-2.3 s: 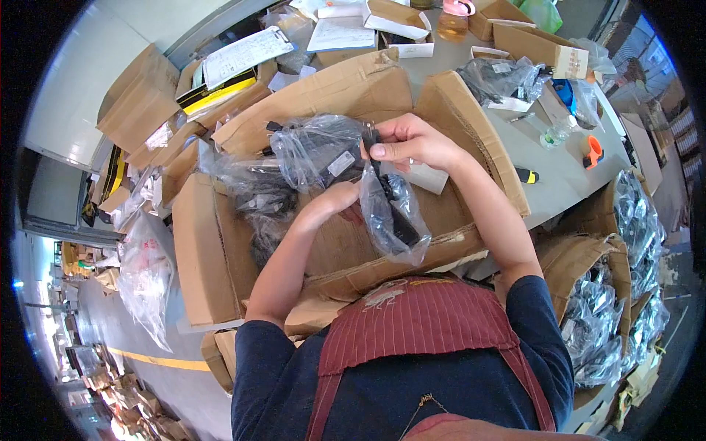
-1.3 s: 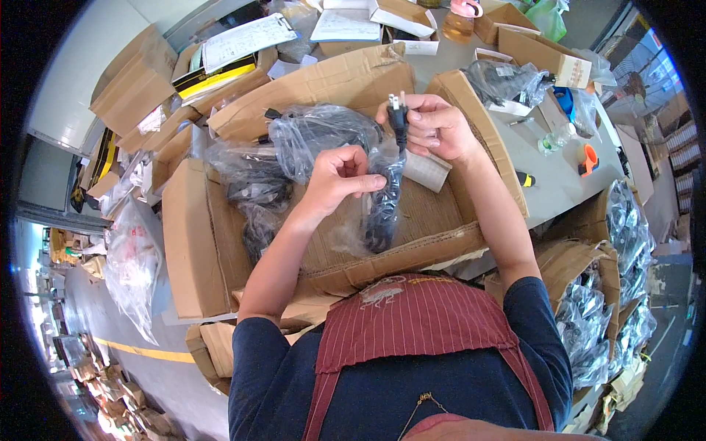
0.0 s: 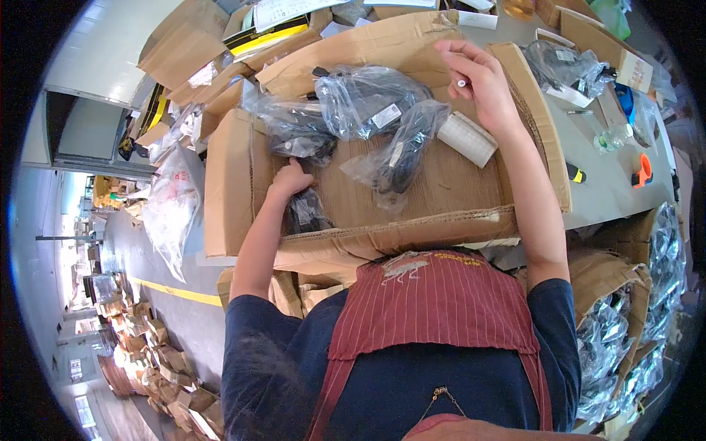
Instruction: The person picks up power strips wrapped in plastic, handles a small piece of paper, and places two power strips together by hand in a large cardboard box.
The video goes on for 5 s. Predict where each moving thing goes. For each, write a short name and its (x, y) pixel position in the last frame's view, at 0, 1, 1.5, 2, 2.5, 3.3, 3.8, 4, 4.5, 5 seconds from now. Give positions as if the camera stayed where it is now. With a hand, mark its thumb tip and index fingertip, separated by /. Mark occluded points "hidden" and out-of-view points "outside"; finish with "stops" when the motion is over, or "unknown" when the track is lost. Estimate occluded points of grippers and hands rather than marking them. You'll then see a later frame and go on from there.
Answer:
black power cord in clear plastic bag: (306, 209) (382, 182) (408, 155) (428, 163) (418, 171) (415, 171) (413, 172) (413, 171) (410, 173) (416, 165)
small round white sticker: (461, 83) (453, 121) (439, 108) (426, 98) (415, 88) hidden hidden hidden hidden (413, 93)
left hand: (313, 178)/(294, 166) (366, 179)/(359, 155) (400, 127)/(404, 98) (415, 116)/(419, 120) (405, 111)/(416, 128) (410, 115)/(420, 130) (413, 117)/(423, 130) (413, 118)/(423, 130) (419, 125)/(425, 139) (408, 113)/(420, 123)
right hand: (447, 56)/(439, 51) (428, 109)/(398, 83) (398, 119)/(416, 106) (402, 99)/(422, 98) (424, 90)/(419, 74) (429, 93)/(426, 71) (428, 97)/(425, 74) (425, 99)/(421, 79) (432, 103)/(441, 95) (431, 86)/(426, 96)

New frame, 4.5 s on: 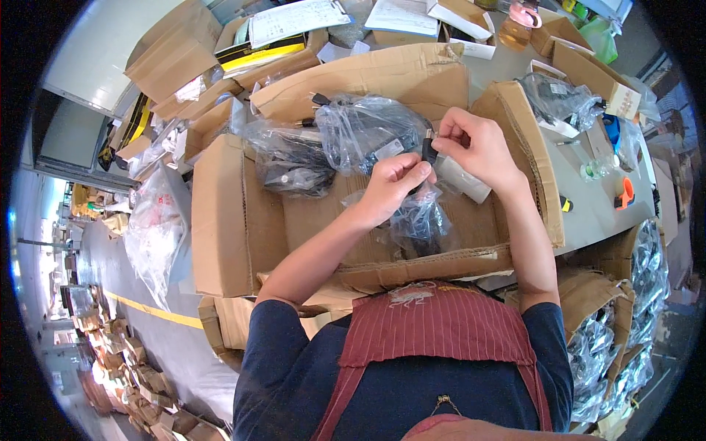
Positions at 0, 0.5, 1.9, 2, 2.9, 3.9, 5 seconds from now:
black power cord in clear plastic bag: (419, 217) (423, 208) (415, 210) (415, 211) (392, 212) (388, 198) (395, 196)
black power cord in clear bag with white label: (366, 132) (366, 132) (366, 132) (366, 132) (364, 138) (406, 176) (414, 177)
left hand: (428, 167)/(432, 181) (416, 153)/(427, 164) (412, 143)/(423, 146) (416, 147)/(422, 144) (402, 132)/(405, 122) (356, 115)/(367, 119) (373, 121)/(362, 121)
right hand: (441, 144)/(450, 137) (440, 127)/(434, 136) (422, 140)/(429, 149) (423, 140)/(429, 148) (337, 105)/(348, 101) (385, 110)/(385, 107) (381, 108)/(382, 110)

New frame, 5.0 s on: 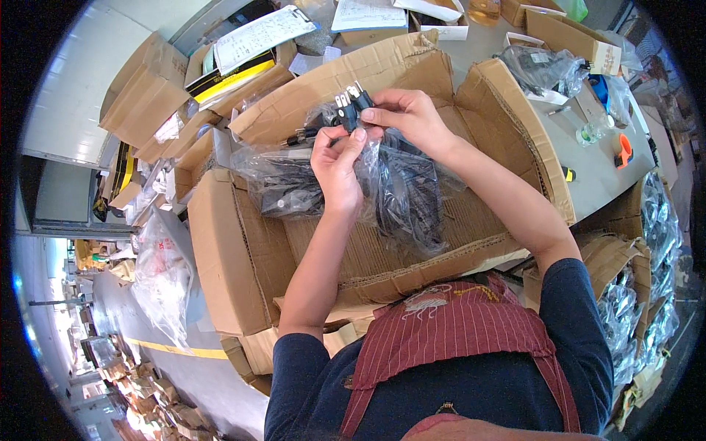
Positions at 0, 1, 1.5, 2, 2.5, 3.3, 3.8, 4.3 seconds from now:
black power cord in clear plastic bag: (397, 204) (391, 207) (393, 208) (394, 208) (405, 205) (425, 203) (427, 202) (432, 204)
black power cord in clear bag with white label: (413, 182) (408, 181) (408, 182) (408, 184) (416, 179) (436, 177) (439, 179) (445, 176)
small round white sticker: hidden (357, 117) (367, 121) (379, 135) hidden hidden hidden hidden
left hand: (360, 131)/(347, 132) (375, 137)/(355, 137) (382, 140)/(358, 138) (388, 145)/(362, 151) (396, 165)/(374, 163) (398, 186)/(386, 187) (392, 184)/(384, 189) (394, 196)/(397, 194)
right hand: (365, 115)/(366, 117) (371, 119)/(372, 112) (381, 126)/(374, 114) (389, 133)/(376, 120) (408, 148)/(365, 129) (419, 182)/(368, 170) (420, 179)/(359, 162) (436, 175)/(345, 154)

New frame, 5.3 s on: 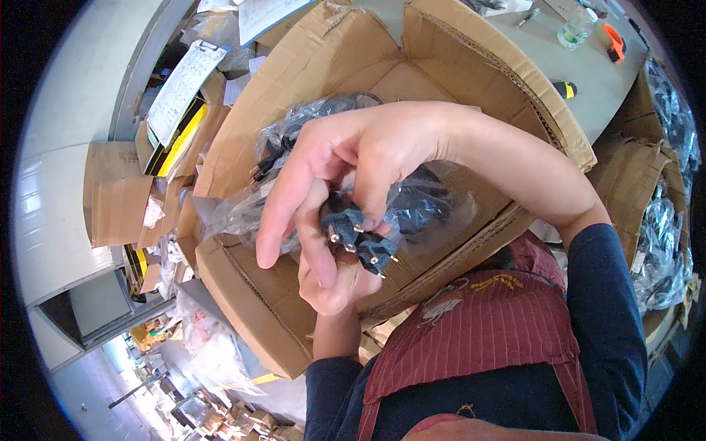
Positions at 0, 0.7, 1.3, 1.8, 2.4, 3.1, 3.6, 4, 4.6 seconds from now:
black power cord in clear plastic bag: (415, 217) (412, 217) (419, 214) (421, 212) (425, 214) (425, 210) (424, 213) (435, 207) (429, 210)
black power cord in clear bag with white label: (419, 191) (415, 193) (422, 190) (433, 184) (438, 186) (454, 179) (444, 182) stops
left hand: (343, 256)/(322, 191) (372, 239)/(336, 194) (344, 262)/(325, 201) (347, 246)/(325, 210) (363, 263)/(342, 280) (361, 203)/(362, 185) (357, 218)/(363, 193) (356, 250)/(346, 283) (348, 259)/(333, 284)
right hand: (385, 235)/(288, 267) (382, 231)/(284, 259) (408, 250)/(312, 285) (400, 243)/(315, 287) (392, 249)/(312, 291) (402, 241)/(326, 286) (401, 241)/(325, 286) (414, 240)/(338, 294) (406, 243)/(331, 295)

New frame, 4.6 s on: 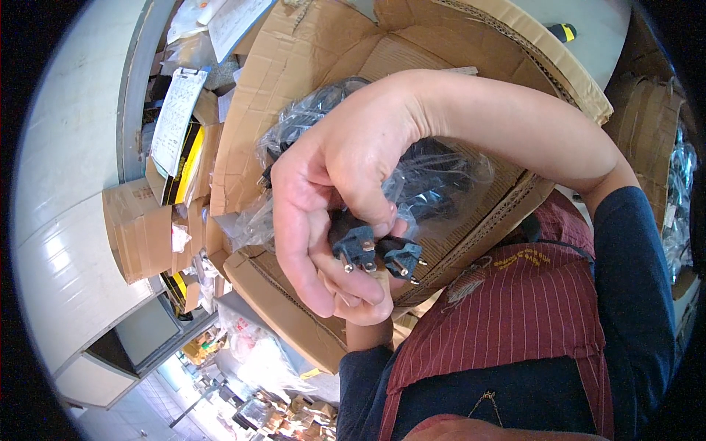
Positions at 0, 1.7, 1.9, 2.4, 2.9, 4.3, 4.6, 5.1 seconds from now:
black power cord in clear plastic bag: (428, 198) (438, 189) stops
black power cord in clear bag with white label: (435, 166) (451, 158) (450, 158) (443, 158) (444, 156) (436, 157) (438, 156) (443, 154)
left hand: (350, 263)/(338, 290) (354, 261)/(337, 295) (367, 258)/(351, 293) (376, 265)/(365, 296) (377, 259)/(367, 291) (371, 253)/(365, 281) (374, 251)/(368, 278) (371, 246)/(367, 281)
right hand: (404, 240)/(335, 303) (399, 234)/(333, 300) (396, 234)/(330, 296) (402, 239)/(341, 295) (419, 230)/(353, 302) (405, 231)/(328, 292) (408, 223)/(331, 282) (415, 231)/(354, 288)

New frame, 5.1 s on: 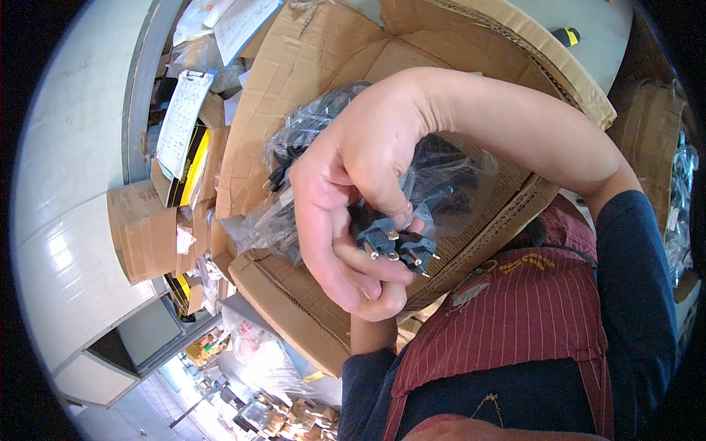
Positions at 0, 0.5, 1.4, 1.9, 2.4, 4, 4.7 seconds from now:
black power cord in clear plastic bag: (439, 201) (442, 199) (435, 203) (440, 202) (433, 197) (430, 194) (366, 221)
black power cord in clear bag with white label: (447, 164) (448, 165) (444, 168) (453, 167) (441, 164) (435, 161) (397, 179)
left hand: (375, 256)/(372, 290) (367, 252)/(365, 285) (365, 265)/(355, 291) (376, 261)/(354, 283) (379, 256)/(362, 280) (378, 217)/(365, 208) (309, 183)/(291, 191)
right hand: (419, 241)/(359, 297) (414, 240)/(357, 295) (405, 225)/(343, 288) (401, 220)/(339, 282) (412, 228)/(347, 287) (399, 247)/(330, 289) (318, 169)/(305, 166)

